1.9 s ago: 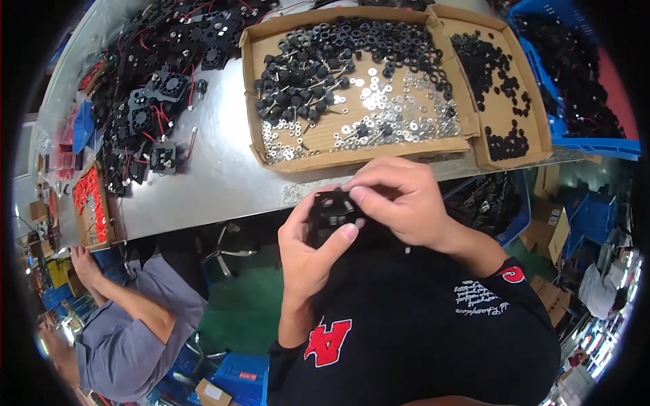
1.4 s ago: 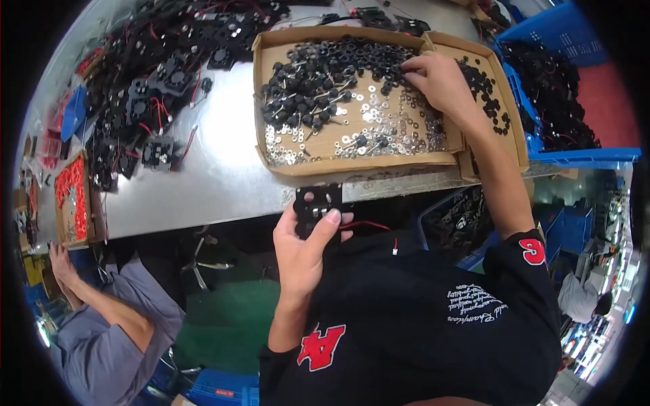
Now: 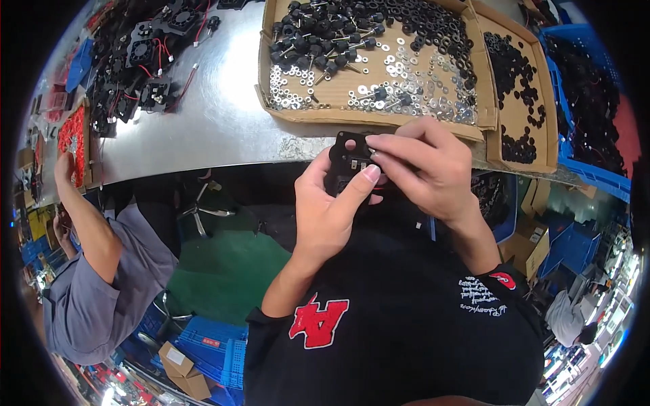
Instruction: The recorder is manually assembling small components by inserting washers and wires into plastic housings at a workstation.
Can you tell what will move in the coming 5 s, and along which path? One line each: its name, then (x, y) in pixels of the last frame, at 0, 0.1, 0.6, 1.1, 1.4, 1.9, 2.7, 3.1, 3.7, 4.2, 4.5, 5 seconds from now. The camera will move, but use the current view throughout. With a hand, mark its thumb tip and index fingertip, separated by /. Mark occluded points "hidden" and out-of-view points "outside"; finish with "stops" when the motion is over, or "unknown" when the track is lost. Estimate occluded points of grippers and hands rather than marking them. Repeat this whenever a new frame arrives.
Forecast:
black fan plate with red wire: (354, 164) (350, 166) (331, 183) (355, 177) (366, 175) (373, 174) (338, 175) (344, 178) (333, 180) (351, 170) stops
silver washer: hidden hidden hidden hidden (386, 152) (394, 153) (353, 155) (356, 154) (354, 151) (352, 149) (364, 151) hidden
small silver nut: hidden hidden hidden hidden hidden hidden hidden hidden (431, 142) (403, 147) (385, 150) (376, 148)
left hand: (375, 168)/(368, 147) (370, 167)/(361, 146) (337, 174)/(341, 159) (367, 171)/(361, 151) (383, 171)/(374, 149) (392, 170)/(385, 149) (351, 172)/(346, 148) (343, 170)/(350, 148) (307, 167)/(355, 145) (341, 164)/(359, 143) (366, 168)/(358, 150) (373, 169)/(355, 146)
right hand: (388, 155)/(379, 139) (384, 155)/(375, 137) (432, 75)/(432, 69) (425, 124)/(418, 103) (401, 163)/(401, 152) (407, 168)/(405, 153) (438, 71)/(444, 67) (440, 76)/(445, 79) (444, 150)/(433, 132) (431, 165)/(427, 151) (404, 161)/(401, 146) (395, 167)/(391, 149)

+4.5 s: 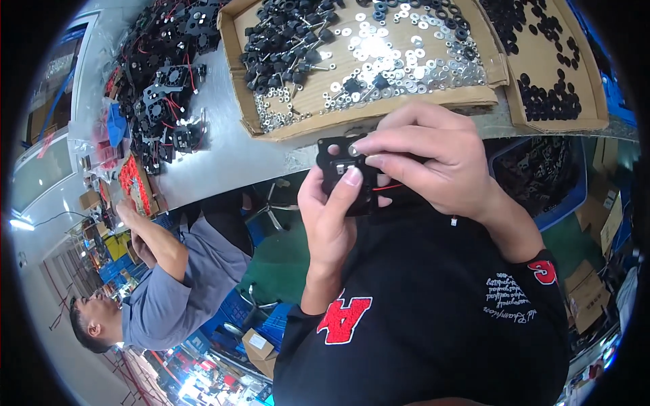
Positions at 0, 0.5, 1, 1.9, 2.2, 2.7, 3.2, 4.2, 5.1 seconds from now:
black fan plate with red wire: (346, 173) (345, 172) (349, 164) (348, 165) (345, 167) (348, 168) (345, 163) (354, 160) (362, 162)
small silver nut: (356, 151) (355, 148) (364, 144) (363, 145) (363, 149) (365, 145) (367, 143) (370, 140) (374, 143)
left hand: (352, 170)/(352, 148) (362, 168)/(350, 144) (366, 164)/(337, 138) (362, 164)/(326, 137) (363, 166)/(328, 139) (368, 166)/(331, 139) (362, 157)/(325, 131) (365, 160)/(349, 130) (377, 164)/(375, 136)
right hand: (386, 156)/(371, 143) (385, 161)/(365, 147) (382, 158)/(382, 145) (372, 160)/(377, 148) (375, 161)/(378, 144) (378, 156)/(378, 142) (374, 146)/(377, 135) (395, 130)/(390, 124) (394, 153)/(380, 133)

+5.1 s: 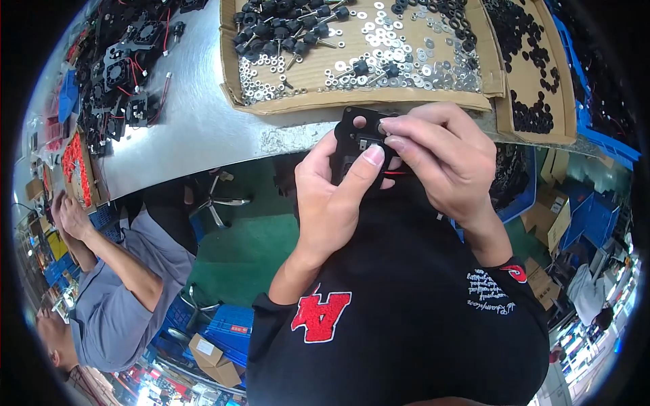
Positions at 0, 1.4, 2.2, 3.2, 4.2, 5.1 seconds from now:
black fan plate with red wire: (361, 148) (368, 143) (363, 141) (362, 131) (324, 148) (325, 155)
small silver nut: (383, 128) hidden hidden hidden (343, 130) (344, 134)
left hand: (382, 151)/(374, 122) (378, 142)/(351, 110) (374, 143)/(350, 107) (355, 142)/(318, 115) (333, 147)/(298, 117) (332, 153)/(301, 125)
right hand: (401, 141)/(394, 119) (393, 111)/(395, 136) (392, 128)/(396, 131) (367, 119)/(372, 122) (353, 158)/(357, 128) (358, 159)/(361, 130)

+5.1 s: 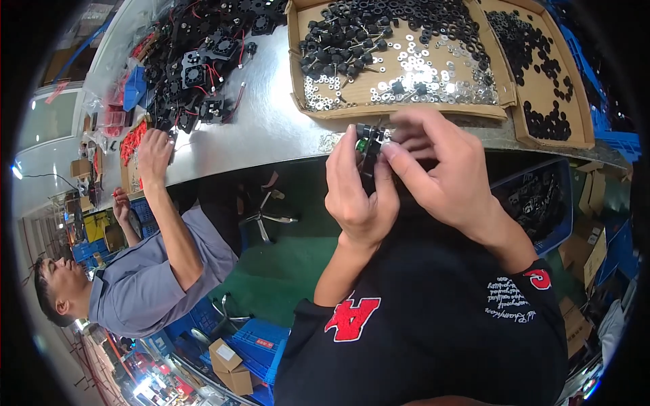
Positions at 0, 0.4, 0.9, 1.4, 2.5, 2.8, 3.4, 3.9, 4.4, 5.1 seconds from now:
black fan plate with red wire: (370, 156) (378, 170) (365, 186) (362, 169) (294, 108) (218, 52) (240, 44) stops
black fan plate with red wire: hidden hidden hidden hidden hidden hidden (584, 83) (530, 28) (402, 86) (409, 127)
small silver nut: (384, 137) (382, 143) (363, 154) (359, 140) hidden hidden hidden hidden hidden hidden
left hand: (376, 155)/(351, 125) (369, 155)/(388, 143) (350, 164)/(375, 170) (344, 149)/(372, 158) (280, 120)/(275, 110) (217, 67)/(215, 67) (300, 134)/(280, 121) (412, 142)/(407, 134) (386, 100)/(382, 92) (427, 139)/(390, 97)
right hand: (393, 152)/(396, 132) (411, 146)/(407, 113) (392, 170)/(385, 142) (391, 159)/(383, 125) (453, 146)/(457, 135) (515, 131)/(515, 123) (590, 98)/(585, 71) (541, 45)/(561, 18) (443, 100)/(434, 56) (452, 118)/(441, 102)

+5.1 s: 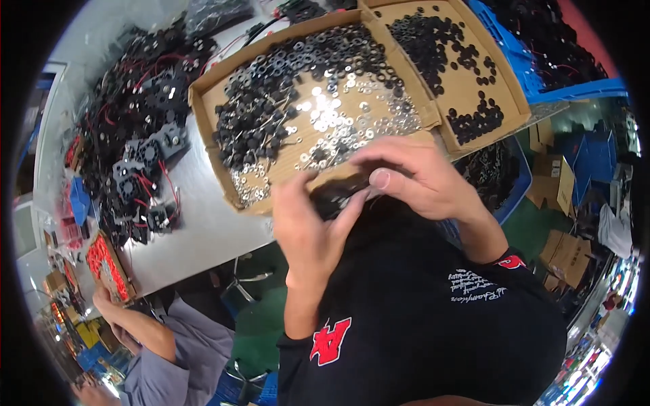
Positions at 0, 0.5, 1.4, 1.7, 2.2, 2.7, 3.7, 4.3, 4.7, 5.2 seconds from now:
black fan plate with red wire: (340, 195) (239, 242) (305, 215) (315, 220) (321, 214) (330, 216) (351, 204) (358, 202) (354, 200) (362, 200)
black knob screw: hidden hidden (333, 197) (341, 204) (352, 193) (369, 196) (359, 198) (356, 199) (354, 193) (364, 194)
left hand: (361, 194)/(314, 171) (267, 229)/(234, 217) (326, 203)/(316, 188) (341, 210)/(333, 188) (352, 200)/(344, 184) (363, 203)/(361, 191) (373, 216)/(359, 178) (375, 207)/(348, 179) (372, 205)/(347, 181) (382, 205)/(348, 180)
right hand: (378, 175)/(364, 157) (356, 124)/(354, 114) (350, 201)/(337, 183) (445, 87)/(444, 79) (447, 96)/(443, 80) (388, 202)/(371, 184) (372, 195)/(354, 184) (375, 199)/(368, 181) (370, 197)/(366, 183) (380, 196)/(376, 181)

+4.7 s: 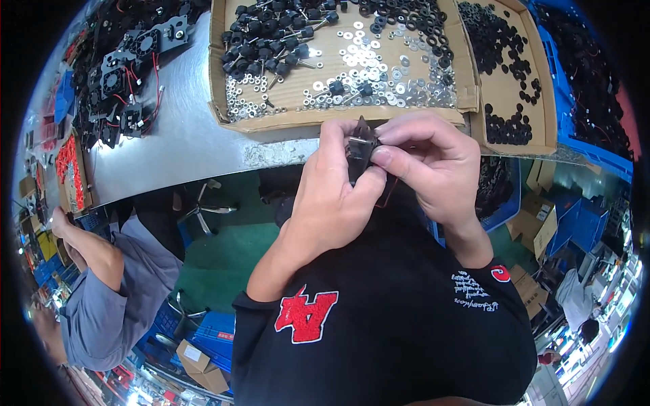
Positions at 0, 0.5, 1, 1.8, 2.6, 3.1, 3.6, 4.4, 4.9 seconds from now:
black fan plate with red wire: (361, 152) (370, 155) (361, 154) (312, 160) (281, 164) (293, 171) (310, 167) (339, 170) (355, 173)
black knob screw: (367, 143) (377, 148) (381, 148) (322, 145) (291, 143) (303, 154) (318, 150) (356, 160) (368, 157)
left hand: (380, 164)/(359, 130) (391, 169)/(360, 129) (378, 167)/(350, 115) (314, 155)/(325, 136) (280, 162)/(295, 130) (292, 172)/(316, 142) (306, 166)/(331, 140) (353, 176)/(349, 149) (364, 177)/(360, 140)
right hand: (384, 154)/(385, 137) (395, 158)/(396, 140) (397, 153)/(384, 134) (434, 42)/(431, 36) (417, 29)/(422, 18) (429, 28)/(437, 17) (371, 142)/(353, 126) (383, 162)/(357, 139) (391, 159)/(373, 139)

